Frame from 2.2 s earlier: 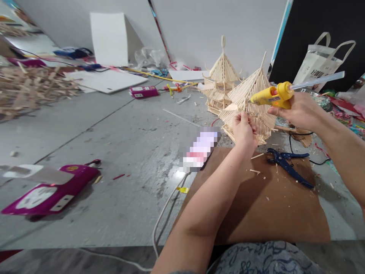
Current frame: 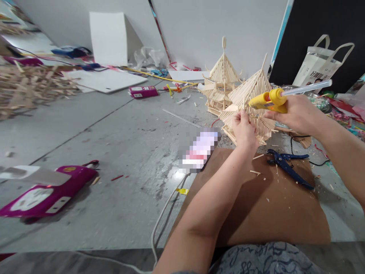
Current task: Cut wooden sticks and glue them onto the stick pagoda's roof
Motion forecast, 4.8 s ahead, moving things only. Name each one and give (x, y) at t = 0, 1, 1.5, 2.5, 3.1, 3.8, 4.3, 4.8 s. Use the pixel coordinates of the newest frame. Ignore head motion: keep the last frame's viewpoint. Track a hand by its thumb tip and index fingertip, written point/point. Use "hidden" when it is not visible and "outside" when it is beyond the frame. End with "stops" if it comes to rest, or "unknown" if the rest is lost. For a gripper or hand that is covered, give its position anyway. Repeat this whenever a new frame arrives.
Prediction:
yellow hot glue gun: (271, 100) (277, 99) (275, 99) (277, 95) (282, 101) (287, 100) (279, 94) (278, 96)
right hand: (264, 114)/(267, 108) (268, 114)/(269, 106) (266, 114)/(267, 105) (269, 109)/(270, 102) (274, 117)/(273, 108) (277, 114)/(281, 111) (268, 108)/(276, 112) (267, 109)/(278, 114)

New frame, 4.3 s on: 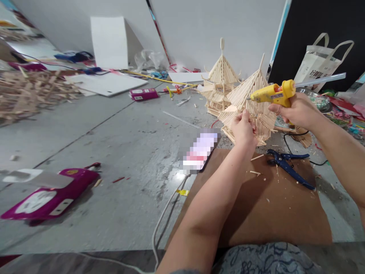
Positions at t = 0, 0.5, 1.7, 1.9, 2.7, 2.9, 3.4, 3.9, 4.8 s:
yellow hot glue gun: (277, 94) (275, 95) (278, 96) (278, 95) (306, 105) (322, 121) (306, 139) stops
left hand: (246, 106)/(246, 117) (243, 109)/(248, 117) (243, 111)/(249, 116) (244, 110)/(250, 117) (244, 112)/(252, 117) (252, 119)/(257, 124) (271, 158)/(271, 164) (252, 157)/(250, 156) unknown
right hand: (266, 108)/(275, 112) (266, 110)/(277, 114) (267, 110)/(276, 112) (267, 109)/(276, 111) (298, 114)/(292, 117) (312, 125)/(306, 127) (301, 140)/(301, 143) (302, 141)/(300, 146) (305, 139)/(300, 145)

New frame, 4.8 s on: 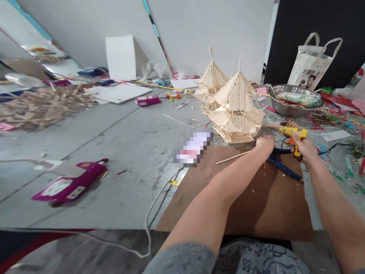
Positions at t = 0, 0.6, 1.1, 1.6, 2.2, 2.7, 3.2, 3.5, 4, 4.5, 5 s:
yellow hot glue gun: (295, 135) (296, 134) (297, 133) (297, 133) (296, 134) (296, 134) (296, 134) (296, 134) (276, 105) (250, 96) (249, 96)
short wooden stick: hidden hidden hidden (261, 129) (230, 112) (231, 111) (231, 112) (231, 112) (223, 107) stops
right hand: (292, 134)/(289, 140) (292, 134)/(290, 139) (295, 133)/(290, 139) (295, 133)/(292, 137) (293, 134)/(291, 136) (293, 134)/(292, 137) (293, 134)/(291, 137) (295, 133)/(292, 137) (268, 113)/(273, 118) (240, 106)/(253, 107) (240, 106)/(251, 106)

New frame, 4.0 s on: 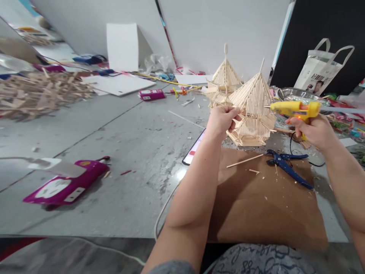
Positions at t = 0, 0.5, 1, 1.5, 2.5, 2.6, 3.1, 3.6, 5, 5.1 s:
yellow hot glue gun: (298, 111) (273, 100) (271, 100) (271, 99) (278, 99) (278, 100) (275, 100) (274, 103) stops
right hand: (290, 118)/(292, 124) (264, 110)/(272, 112) (262, 110)/(270, 110) (263, 109)/(270, 107) (269, 109)/(276, 111) (269, 110)/(276, 112) (267, 109)/(271, 108) (266, 112)/(270, 111) stops

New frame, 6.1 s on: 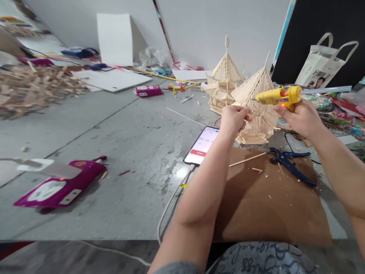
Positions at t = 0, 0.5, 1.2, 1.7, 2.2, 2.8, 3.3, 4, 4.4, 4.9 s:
yellow hot glue gun: (282, 97) (279, 96) (279, 96) (279, 96) (279, 98) (279, 98) (308, 104) (317, 136) (315, 140) (314, 140)
left hand: (249, 107)/(251, 114) (248, 107)/(251, 114) (249, 107)/(251, 114) (248, 107)/(251, 114) (248, 107)/(251, 114) (248, 108)/(251, 114) (247, 106)/(249, 114) (265, 102)/(266, 110) (263, 162)/(263, 165) (259, 166)/(257, 168)
right hand: (274, 106)/(276, 108) (271, 104)/(272, 105) (270, 106)/(272, 107) (270, 106)/(271, 105) (271, 106)/(274, 109) (269, 107)/(274, 109) (301, 107)/(296, 113) (314, 135)/(313, 138) (311, 141)/(311, 144) (301, 145)/(302, 146)

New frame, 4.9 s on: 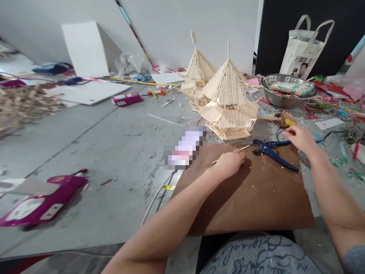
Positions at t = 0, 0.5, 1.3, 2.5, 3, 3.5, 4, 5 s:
left hand: (243, 160)/(242, 162) (238, 158)/(234, 161) (241, 153)/(237, 157) (222, 108)/(220, 115) (215, 105)/(215, 110) (214, 104)/(216, 109) (214, 104)/(216, 109) (218, 104)/(217, 108)
right hand: (283, 133)/(285, 135) (258, 154)/(257, 154) (320, 168)/(317, 168) (228, 99)/(231, 99) (214, 104)/(215, 79) (216, 105)/(213, 91) (217, 105)/(213, 91) (231, 108)/(229, 97)

